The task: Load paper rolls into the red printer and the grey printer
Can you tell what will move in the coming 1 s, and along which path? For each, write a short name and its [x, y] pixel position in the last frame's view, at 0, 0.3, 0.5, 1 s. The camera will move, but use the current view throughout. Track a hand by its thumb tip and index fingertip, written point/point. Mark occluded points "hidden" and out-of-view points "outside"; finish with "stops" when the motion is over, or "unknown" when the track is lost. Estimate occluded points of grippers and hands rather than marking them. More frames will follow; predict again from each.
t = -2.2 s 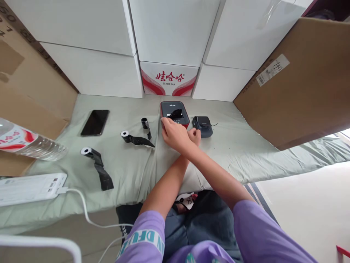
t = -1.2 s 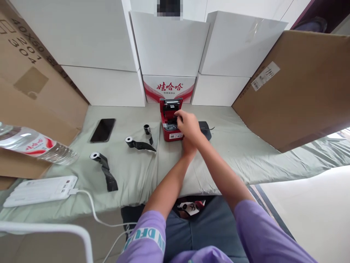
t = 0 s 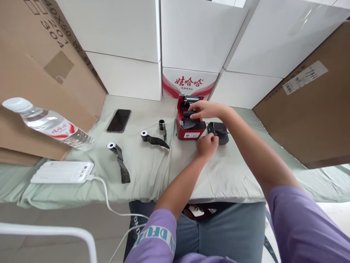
paper roll with black tail: [190, 115] [143, 127] [127, 137] [124, 135]
right hand: [190, 119]/[186, 116] [144, 131]/[139, 126] [126, 141]/[123, 137] [117, 132]/[119, 131]

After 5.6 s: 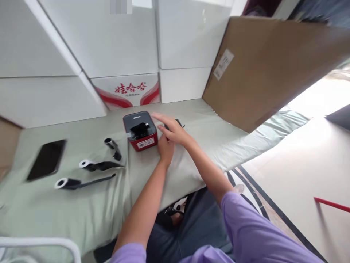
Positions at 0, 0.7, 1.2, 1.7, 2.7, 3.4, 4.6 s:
right hand: [159, 124]/[153, 117] [186, 121]/[182, 119] [189, 120]/[182, 120] [190, 120]/[181, 120] [186, 116]/[177, 118] [178, 121]/[177, 113] [177, 122]/[175, 123]

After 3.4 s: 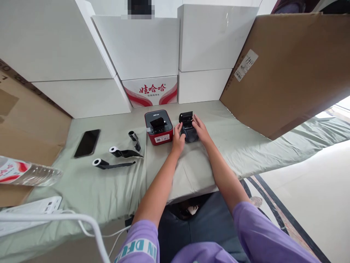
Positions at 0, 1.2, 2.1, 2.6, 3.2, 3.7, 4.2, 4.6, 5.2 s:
paper roll with black tail: [116, 152] [116, 152] [116, 152] [116, 152] [116, 152] [116, 152] [116, 152] [114, 150] [107, 139]
paper roll with black tail: hidden [189, 127] [190, 123] [187, 110] [95, 144] [79, 180] stops
right hand: [192, 120]/[192, 113] [191, 122]/[189, 123] [193, 124]/[191, 123] [185, 109]/[187, 107] [91, 150]/[89, 142] [85, 180]/[77, 181] [100, 144]/[100, 140] [119, 149]/[113, 148] [111, 137]/[111, 134]

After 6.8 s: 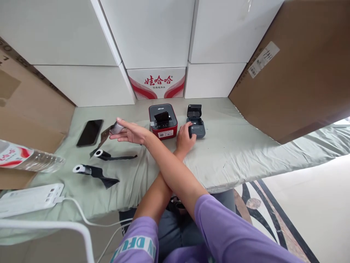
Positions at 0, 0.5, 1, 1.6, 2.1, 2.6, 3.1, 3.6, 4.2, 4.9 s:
paper roll with black tail: [116, 129] [146, 134] [196, 122] [197, 115] [195, 118] [194, 125] stops
left hand: [191, 135]/[192, 123] [190, 134]/[189, 123] [192, 131]/[189, 122] [193, 131]/[193, 125] [194, 132]/[193, 125] [194, 132]/[194, 125] [189, 130]/[189, 129] [187, 130]/[188, 128] [187, 132]/[188, 128] [186, 134]/[187, 122]
right hand: [113, 120]/[113, 128] [145, 117]/[136, 136] [194, 116]/[192, 123] [195, 119]/[197, 116] [199, 120]/[196, 116] [198, 111]/[196, 107] [198, 122]/[194, 120] [200, 123]/[195, 124] [196, 125]/[195, 125] [193, 133]/[204, 122]

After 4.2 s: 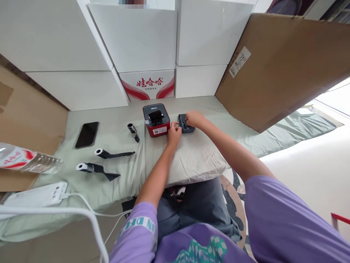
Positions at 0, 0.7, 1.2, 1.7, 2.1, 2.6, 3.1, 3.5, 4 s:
left hand: [179, 128]/[179, 124] [179, 130]/[179, 119] [178, 131]/[179, 124] [178, 130]/[179, 123] [178, 131]/[178, 120] [176, 131]/[178, 119] [179, 130]/[180, 115] [178, 128]/[177, 114] [178, 127]/[177, 119]
right hand: [187, 121]/[186, 122] [185, 129]/[194, 118] [181, 129]/[189, 121] [181, 129]/[189, 122] [180, 130]/[188, 122] [181, 132]/[188, 124] [181, 135]/[188, 127] [181, 135]/[188, 126] [196, 129]/[193, 122]

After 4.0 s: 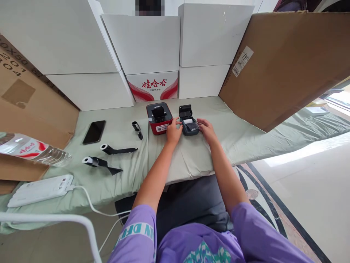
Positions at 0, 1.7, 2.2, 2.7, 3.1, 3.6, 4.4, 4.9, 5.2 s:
paper roll with black tail: [188, 121] [113, 120] [117, 134] stops
left hand: [181, 126]/[179, 118] [183, 125]/[184, 124] [183, 125]/[184, 124] unknown
right hand: [198, 127]/[195, 120] [115, 120]/[111, 116] [117, 136]/[115, 134] [173, 124]/[171, 122] [187, 128]/[194, 120] [185, 130]/[195, 120] stops

